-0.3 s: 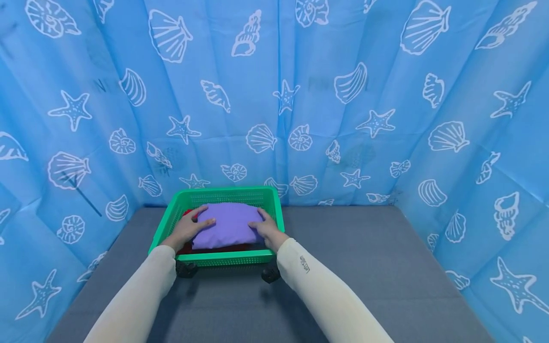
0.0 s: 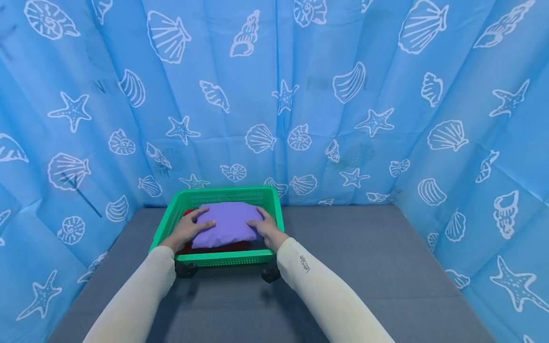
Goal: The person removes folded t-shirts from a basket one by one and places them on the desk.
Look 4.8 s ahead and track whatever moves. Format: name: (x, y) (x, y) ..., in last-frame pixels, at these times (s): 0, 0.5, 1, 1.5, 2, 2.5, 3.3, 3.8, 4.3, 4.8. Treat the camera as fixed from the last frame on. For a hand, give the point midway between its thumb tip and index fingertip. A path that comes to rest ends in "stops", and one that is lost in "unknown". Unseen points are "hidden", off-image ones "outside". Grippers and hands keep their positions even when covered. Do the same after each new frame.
purple folded t-shirt: (228, 223) (227, 221) (233, 212) (256, 206) (279, 203) (298, 201) (324, 202) (331, 205) (337, 215) (339, 217)
left hand: (216, 214) (215, 213) (219, 204) (240, 199) (261, 195) (278, 194) (302, 195) (310, 200) (316, 211) (320, 216)
right hand: (258, 214) (258, 210) (265, 199) (287, 196) (308, 193) (326, 193) (354, 196) (363, 200) (368, 211) (371, 215)

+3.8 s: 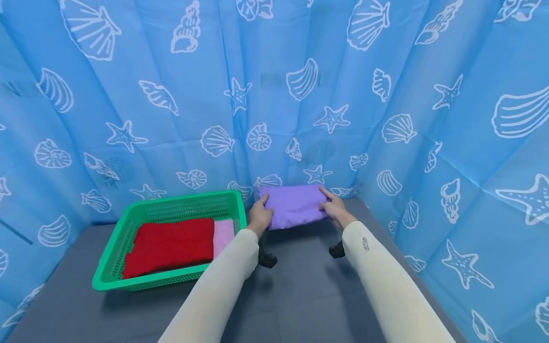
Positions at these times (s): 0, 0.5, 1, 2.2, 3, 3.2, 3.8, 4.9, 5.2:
purple folded t-shirt: (293, 206) (300, 215) (303, 217) stops
left hand: (275, 201) (281, 212) (286, 216) (288, 238) (252, 253) (243, 253) (220, 243) (150, 231) (147, 230)
right hand: (327, 197) (332, 207) (335, 210) (341, 223) (309, 237) (294, 240) (260, 236) (210, 225) (212, 228)

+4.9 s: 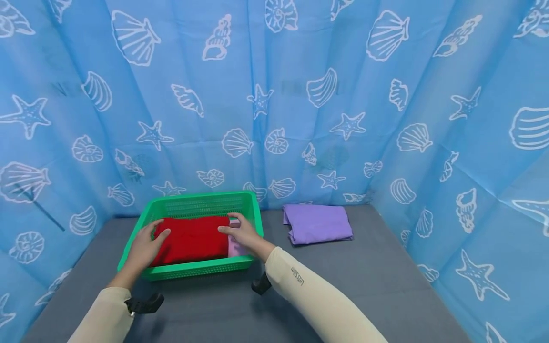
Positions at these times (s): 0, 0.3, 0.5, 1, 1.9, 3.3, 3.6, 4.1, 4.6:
red folded t-shirt: (190, 240) (190, 240) (191, 239) (192, 239) (192, 236) (200, 222) (207, 225) (221, 228) (234, 234)
left hand: (172, 224) (169, 224) (172, 228) (178, 231) (179, 228) (181, 214) (189, 215) (202, 218) (216, 223)
right hand: (228, 222) (229, 225) (228, 225) (223, 227) (220, 227) (228, 210) (237, 212) (251, 215) (267, 222)

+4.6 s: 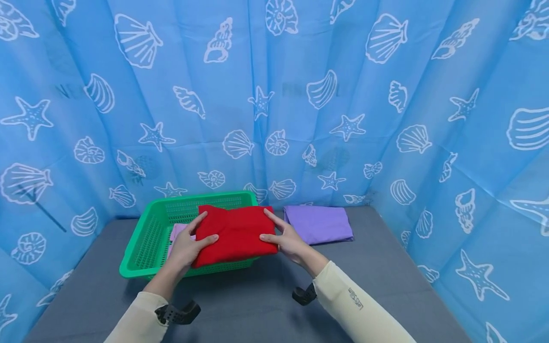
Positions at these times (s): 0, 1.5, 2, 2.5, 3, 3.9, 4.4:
red folded t-shirt: (235, 234) (282, 241) (296, 243) (310, 246) (323, 251) (343, 260) (355, 263)
left hand: (217, 224) (262, 232) (278, 234) (291, 239) (305, 244) (326, 254) (338, 258)
right hand: (268, 222) (312, 231) (328, 233) (340, 236) (353, 241) (371, 249) (383, 252)

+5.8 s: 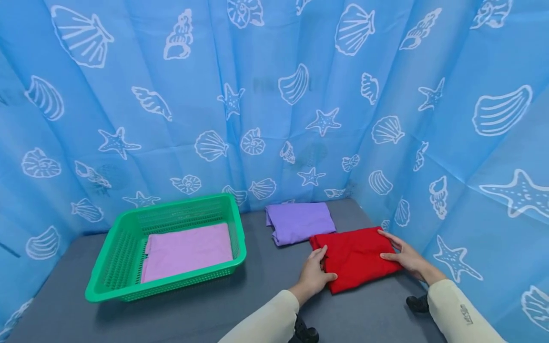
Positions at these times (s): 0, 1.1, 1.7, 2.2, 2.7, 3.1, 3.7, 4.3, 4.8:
left hand: (337, 259) (340, 259) (303, 252) (235, 237) (174, 229) (170, 241) (167, 247) (164, 248) (163, 249)
right hand: (384, 244) (394, 242) (343, 233) (277, 230) (227, 228) (214, 223) (216, 229) (219, 232) (217, 235)

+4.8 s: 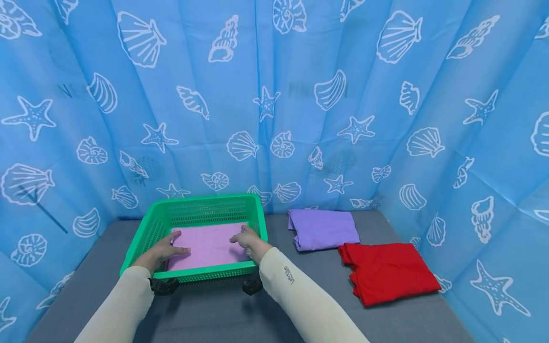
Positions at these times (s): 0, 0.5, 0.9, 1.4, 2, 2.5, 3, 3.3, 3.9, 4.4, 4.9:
pink folded t-shirt: (208, 247) (205, 246) (203, 247) (202, 246) (202, 247) (200, 243) (201, 237) (204, 237) (229, 240) (243, 242) (264, 244)
left hand: (189, 241) (188, 242) (188, 242) (187, 241) (183, 241) (179, 237) (178, 229) (180, 228) (201, 232) unknown
right hand: (242, 233) (240, 234) (237, 236) (237, 236) (236, 235) (236, 231) (240, 226) (245, 225) (270, 229) (283, 232) (302, 236)

